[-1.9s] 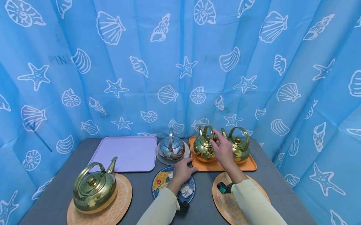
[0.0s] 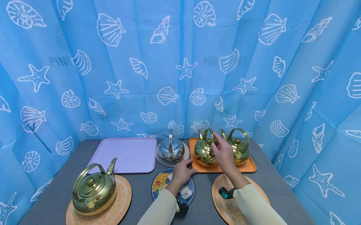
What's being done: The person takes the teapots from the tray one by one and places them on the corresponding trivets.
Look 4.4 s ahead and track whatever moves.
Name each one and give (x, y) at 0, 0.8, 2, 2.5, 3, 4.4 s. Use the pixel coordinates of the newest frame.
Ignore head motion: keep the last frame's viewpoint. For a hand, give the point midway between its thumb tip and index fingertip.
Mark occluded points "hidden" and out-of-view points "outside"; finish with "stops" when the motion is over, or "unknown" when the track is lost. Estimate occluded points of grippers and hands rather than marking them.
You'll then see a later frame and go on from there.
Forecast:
large gold teapot: (205, 151) (209, 155) (225, 167) (233, 173) (238, 180) (245, 188)
right hand: (216, 138) (220, 142) (243, 155) (253, 162) (261, 168) (269, 176)

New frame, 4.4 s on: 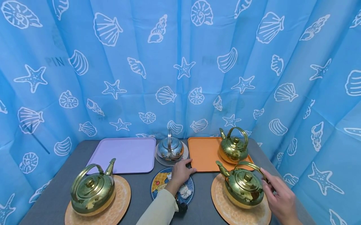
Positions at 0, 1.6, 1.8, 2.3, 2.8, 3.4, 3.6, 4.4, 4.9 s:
right hand: (268, 175) (268, 174) (269, 174) (271, 173) (273, 160) (262, 160) (260, 163) (256, 165) (256, 165)

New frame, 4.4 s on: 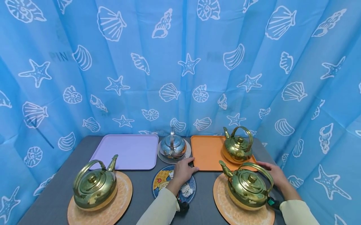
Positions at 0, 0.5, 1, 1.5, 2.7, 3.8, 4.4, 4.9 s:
left hand: (200, 163) (200, 164) (212, 153) (229, 145) (244, 139) (247, 139) (252, 140) (253, 140)

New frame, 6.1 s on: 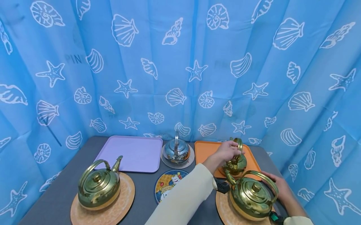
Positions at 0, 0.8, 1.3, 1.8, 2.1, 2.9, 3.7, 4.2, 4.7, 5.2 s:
smaller gold teapot: (234, 162) (226, 159) (222, 158) (218, 156) (215, 156) (207, 162) (193, 173) (183, 178) (178, 181) (177, 182)
left hand: (244, 149) (233, 145) (227, 143) (223, 140) (220, 140) (209, 145) (193, 155) (182, 161) (177, 163) (177, 165)

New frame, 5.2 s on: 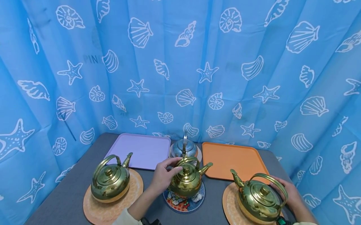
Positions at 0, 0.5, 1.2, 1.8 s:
left hand: (186, 163) (186, 164) (176, 163) unknown

